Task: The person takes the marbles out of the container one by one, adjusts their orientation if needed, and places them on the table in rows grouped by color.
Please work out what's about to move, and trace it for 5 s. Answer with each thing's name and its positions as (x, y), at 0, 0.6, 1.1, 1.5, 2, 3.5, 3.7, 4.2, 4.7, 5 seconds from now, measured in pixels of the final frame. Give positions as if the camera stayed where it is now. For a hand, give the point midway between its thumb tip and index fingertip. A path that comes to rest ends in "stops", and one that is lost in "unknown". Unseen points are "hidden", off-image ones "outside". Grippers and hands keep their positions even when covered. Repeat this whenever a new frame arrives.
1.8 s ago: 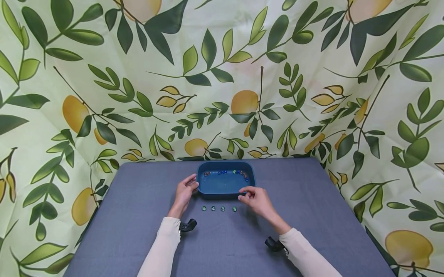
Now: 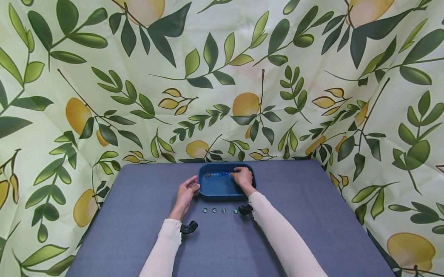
green glass marble: (232, 174) (232, 174) (234, 175) (234, 176) (233, 174) (233, 170) (235, 173) (239, 187) (242, 200) (242, 205)
right hand: (234, 172) (236, 174) (237, 173) (237, 177) (236, 176) (234, 170) (236, 174) (241, 188) (244, 202) (244, 207)

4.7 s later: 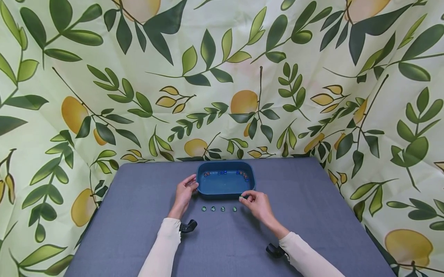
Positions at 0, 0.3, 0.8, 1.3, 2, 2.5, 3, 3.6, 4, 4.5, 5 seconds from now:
green glass marble: (241, 199) (241, 204) (242, 208) stops
right hand: (242, 200) (242, 206) (243, 210) (244, 209) (246, 185) (237, 167) (230, 164) (227, 171) stops

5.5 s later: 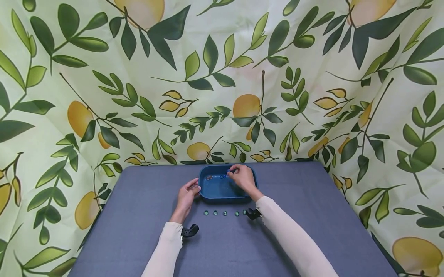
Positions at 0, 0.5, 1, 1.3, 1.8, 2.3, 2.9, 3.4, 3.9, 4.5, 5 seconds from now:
blue glass marble: (228, 172) (228, 173) (226, 186) (225, 194) (219, 213) (209, 219) (205, 222) stops
right hand: (231, 173) (231, 175) (229, 187) (226, 196) (220, 214) (211, 223) (206, 225) (207, 227) (212, 217) (223, 189) (225, 175)

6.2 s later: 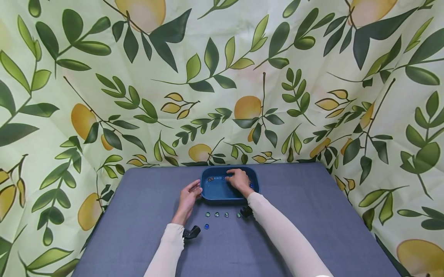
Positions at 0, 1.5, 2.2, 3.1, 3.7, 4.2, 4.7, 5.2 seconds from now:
blue glass marble: (226, 178) (227, 179) (225, 179) (225, 173) (225, 177) (225, 187) (223, 202) (218, 215)
right hand: (228, 176) (228, 178) (227, 179) (226, 174) (227, 177) (226, 188) (224, 203) (219, 217)

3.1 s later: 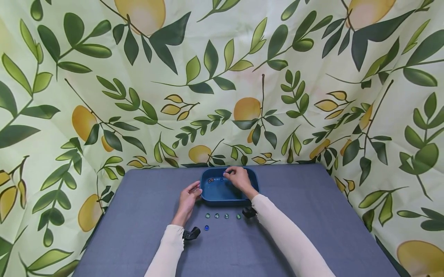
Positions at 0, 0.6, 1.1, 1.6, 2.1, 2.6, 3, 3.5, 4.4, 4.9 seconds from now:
blue glass marble: (225, 174) (225, 178) (225, 187) (223, 203) (218, 216) (217, 222) (217, 225) stops
right hand: (226, 175) (227, 178) (226, 188) (224, 204) (219, 218) (218, 226) (218, 228) (218, 229) (228, 204) (228, 183)

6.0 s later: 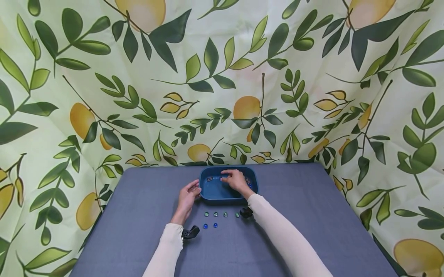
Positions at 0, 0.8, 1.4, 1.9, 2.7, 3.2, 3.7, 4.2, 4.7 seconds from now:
blue glass marble: (221, 178) (221, 178) (221, 178) (222, 179) (221, 178) (221, 178) (220, 176) (221, 176) (224, 188)
right hand: (222, 177) (222, 177) (223, 179) (224, 180) (222, 180) (222, 179) (220, 177) (222, 177) (225, 188)

